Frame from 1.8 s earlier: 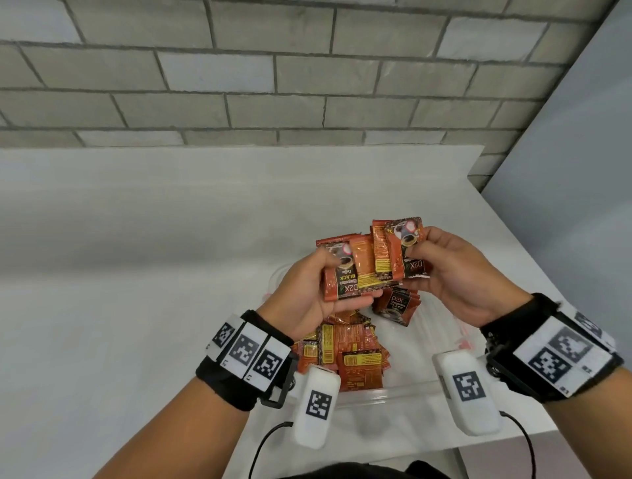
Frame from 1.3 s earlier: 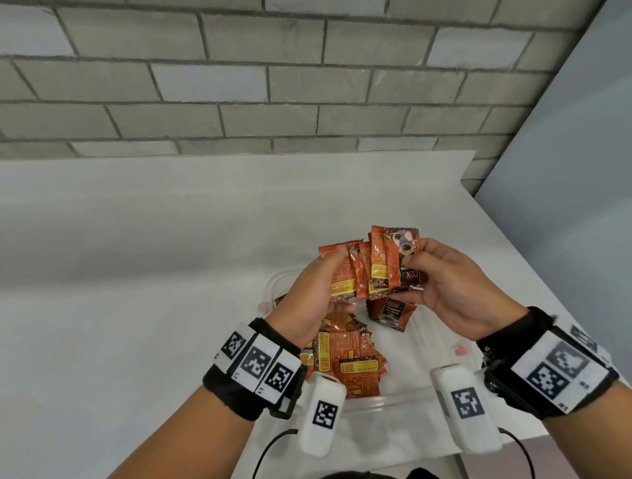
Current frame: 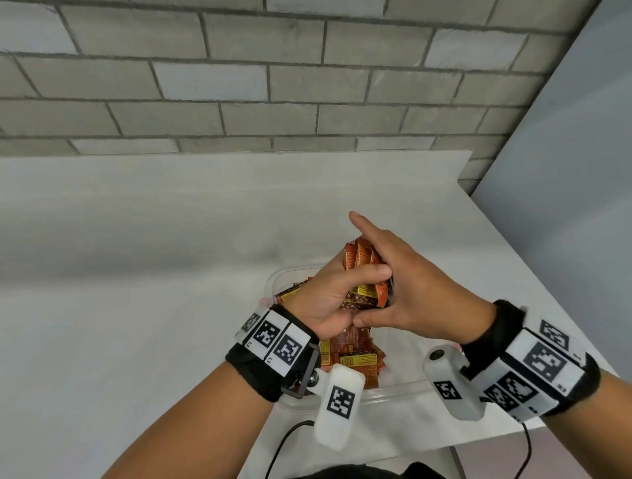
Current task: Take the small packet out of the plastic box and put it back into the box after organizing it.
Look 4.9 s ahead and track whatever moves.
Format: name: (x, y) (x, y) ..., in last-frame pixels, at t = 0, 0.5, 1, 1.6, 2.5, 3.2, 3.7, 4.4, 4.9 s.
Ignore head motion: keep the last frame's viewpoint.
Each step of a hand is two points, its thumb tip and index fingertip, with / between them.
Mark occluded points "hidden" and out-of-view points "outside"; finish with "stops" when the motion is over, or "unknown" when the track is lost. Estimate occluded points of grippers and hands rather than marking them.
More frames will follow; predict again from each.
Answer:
stack of orange coffee packets: (366, 275) (371, 283) (365, 277) (361, 277) (335, 264) (344, 271) (347, 272) (358, 275) (375, 280)
orange coffee packet: hidden hidden hidden (398, 278) (403, 306) (390, 313) (387, 311) (395, 313) (393, 309)
left hand: (393, 270)/(393, 252) (396, 266)/(398, 259) (382, 278)/(388, 243) (387, 280)/(391, 252) (358, 256)/(351, 236) (367, 264)/(360, 253) (371, 266)/(364, 255) (375, 270)/(378, 265) (398, 271)/(403, 261)
right hand: (350, 323)/(352, 211) (350, 317)/(346, 247) (390, 271)/(397, 254) (391, 264)/(380, 244) (407, 295)/(409, 295) (398, 298)/(400, 301) (398, 294)/(400, 299) (397, 293)/(403, 289) (392, 281)/(400, 254)

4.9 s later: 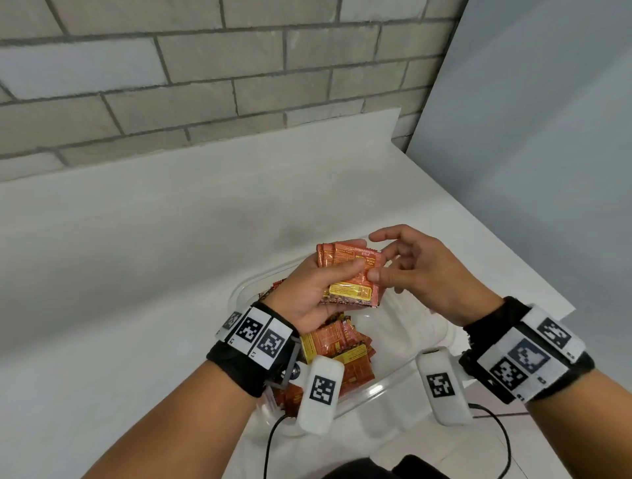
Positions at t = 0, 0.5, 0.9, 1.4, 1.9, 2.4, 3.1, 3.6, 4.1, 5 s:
stack of orange coffee packets: (349, 274) (327, 254) (331, 251) (319, 253) (316, 254) (317, 253) (317, 253) (335, 262) (323, 257) (315, 251)
orange coffee packet: hidden (360, 269) (374, 250) (373, 286) (362, 292) (364, 294) (361, 294) (368, 294) stops
orange coffee packet: hidden hidden hidden hidden hidden hidden hidden hidden (349, 228) (353, 249)
left hand: (371, 260)/(371, 245) (361, 266)/(358, 234) (362, 251)/(355, 224) (338, 238)/(333, 226) (337, 239)/(333, 225) (335, 236)/(335, 225) (335, 237)/(334, 227) (353, 253)/(352, 241) (330, 226)/(336, 235) (345, 255)/(344, 235)
right hand: (367, 271)/(367, 240) (388, 274)/(373, 267) (384, 259)/(388, 251) (374, 275)/(364, 272) (372, 273)/(372, 279) (371, 272)/(374, 275) (372, 276)/(374, 274) (359, 248)/(356, 222) (365, 237)/(374, 235) (365, 240)/(345, 227)

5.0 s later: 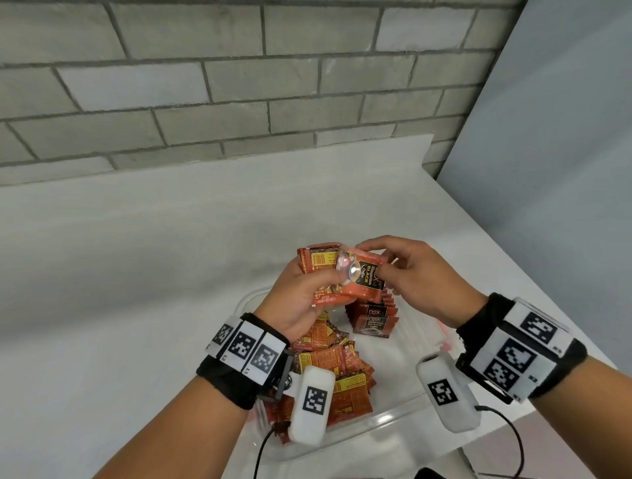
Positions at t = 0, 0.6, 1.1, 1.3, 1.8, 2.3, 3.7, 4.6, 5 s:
stack of orange coffee packets: (322, 271) (305, 268) (307, 268) (307, 268) (310, 269) (310, 270) (317, 275) stops
orange coffee packet: (360, 274) (373, 285) (366, 330) (367, 331) (366, 331) (366, 332) (365, 348) (366, 329) (366, 327)
left hand: (351, 279)/(354, 258) (320, 252)/(324, 247) (321, 251)/(324, 252) (322, 253)/(326, 252) (324, 253)/(328, 253) (326, 255)/(329, 256) (326, 257)/(333, 261) stops
right hand: (375, 265)/(354, 250) (390, 272)/(383, 272) (386, 311)/(383, 319) (388, 304)/(387, 311) (384, 309)/(386, 311) (383, 314)/(384, 310) (382, 372)/(388, 344) (382, 302)/(388, 309) (381, 303)/(388, 304)

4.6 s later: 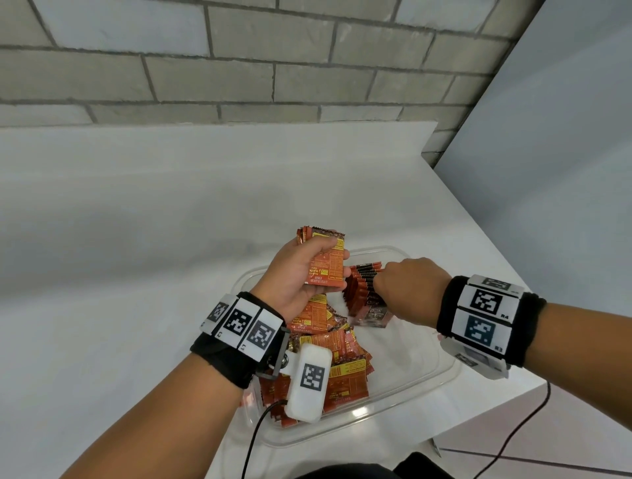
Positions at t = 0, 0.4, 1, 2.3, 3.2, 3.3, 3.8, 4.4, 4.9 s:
orange coffee packet: hidden hidden (351, 256) (376, 316) stops
left hand: (335, 239)/(342, 242) (335, 238)/(342, 242) (346, 237)/(356, 243) (341, 241)/(342, 236) (341, 242)/(342, 236) (341, 241)/(342, 236) (347, 256)/(354, 250) (341, 243)/(347, 236) (345, 257)/(350, 242)
right hand: (385, 288)/(390, 295) (384, 289)/(392, 290) (355, 249)/(359, 229) (392, 307)/(391, 308) (385, 302)/(388, 295) (383, 301)/(388, 293) (365, 246)/(370, 235) (354, 280)/(352, 266) (365, 249)/(358, 224)

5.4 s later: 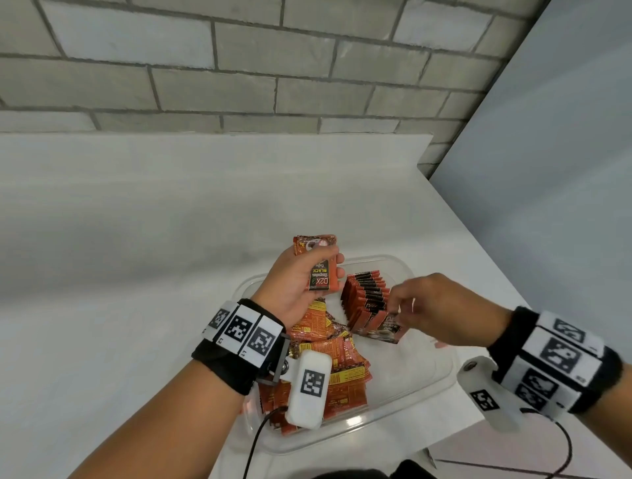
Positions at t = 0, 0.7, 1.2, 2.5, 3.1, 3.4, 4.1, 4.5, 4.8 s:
stack of orange coffee packets: (319, 263) (320, 264) (320, 264) (323, 263) (319, 265) (322, 265) (321, 266) (340, 268) hidden
orange coffee packet: (386, 327) (372, 328) (374, 329) (377, 326) hidden hidden hidden hidden hidden
orange coffee packet: hidden hidden hidden (360, 241) (379, 332) (373, 333) (376, 335) stops
left hand: (336, 247)/(339, 244) (339, 248)/(342, 246) (336, 246)/(340, 245) (346, 253)/(350, 245) (336, 242)/(340, 242) (343, 244)/(344, 241) (334, 246)/(341, 246) (347, 258)/(350, 250) (343, 231)/(353, 249)
right hand: (396, 313)/(388, 317) (388, 306)/(388, 316) (379, 312)/(391, 308) (377, 247)/(378, 238) (396, 319)/(391, 324) (388, 316)/(387, 320) (380, 315)/(388, 308) (356, 262)/(359, 235) (376, 251)/(384, 248)

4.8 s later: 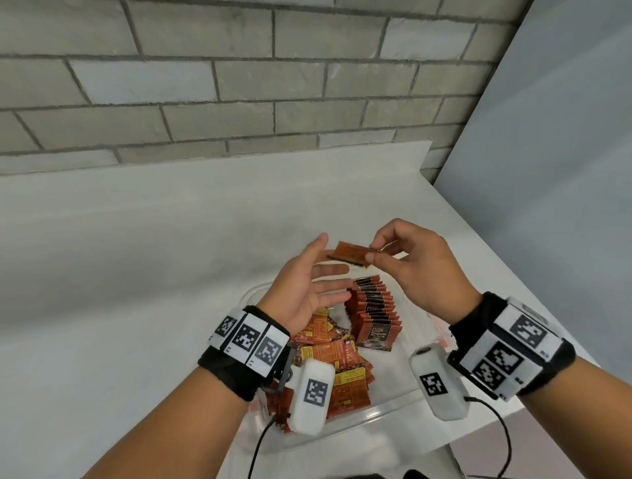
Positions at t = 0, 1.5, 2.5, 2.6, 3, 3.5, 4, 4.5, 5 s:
orange coffee packet: (353, 254) (383, 340) (377, 342) (377, 341) (378, 344) hidden hidden hidden hidden
left hand: (334, 238)/(347, 254) (366, 271)/(356, 285) (372, 277)/(373, 293) (372, 277)/(373, 292) (372, 282)/(375, 293) (370, 283)/(370, 299) (371, 284)/(374, 296) stops
right hand: (366, 255)/(372, 251) (399, 326)/(391, 334) (386, 315)/(388, 316) (385, 315)/(392, 316) (387, 319)/(387, 320) (386, 360)/(389, 361) (389, 362)/(396, 355) (387, 363)/(389, 352) (386, 365)/(389, 354)

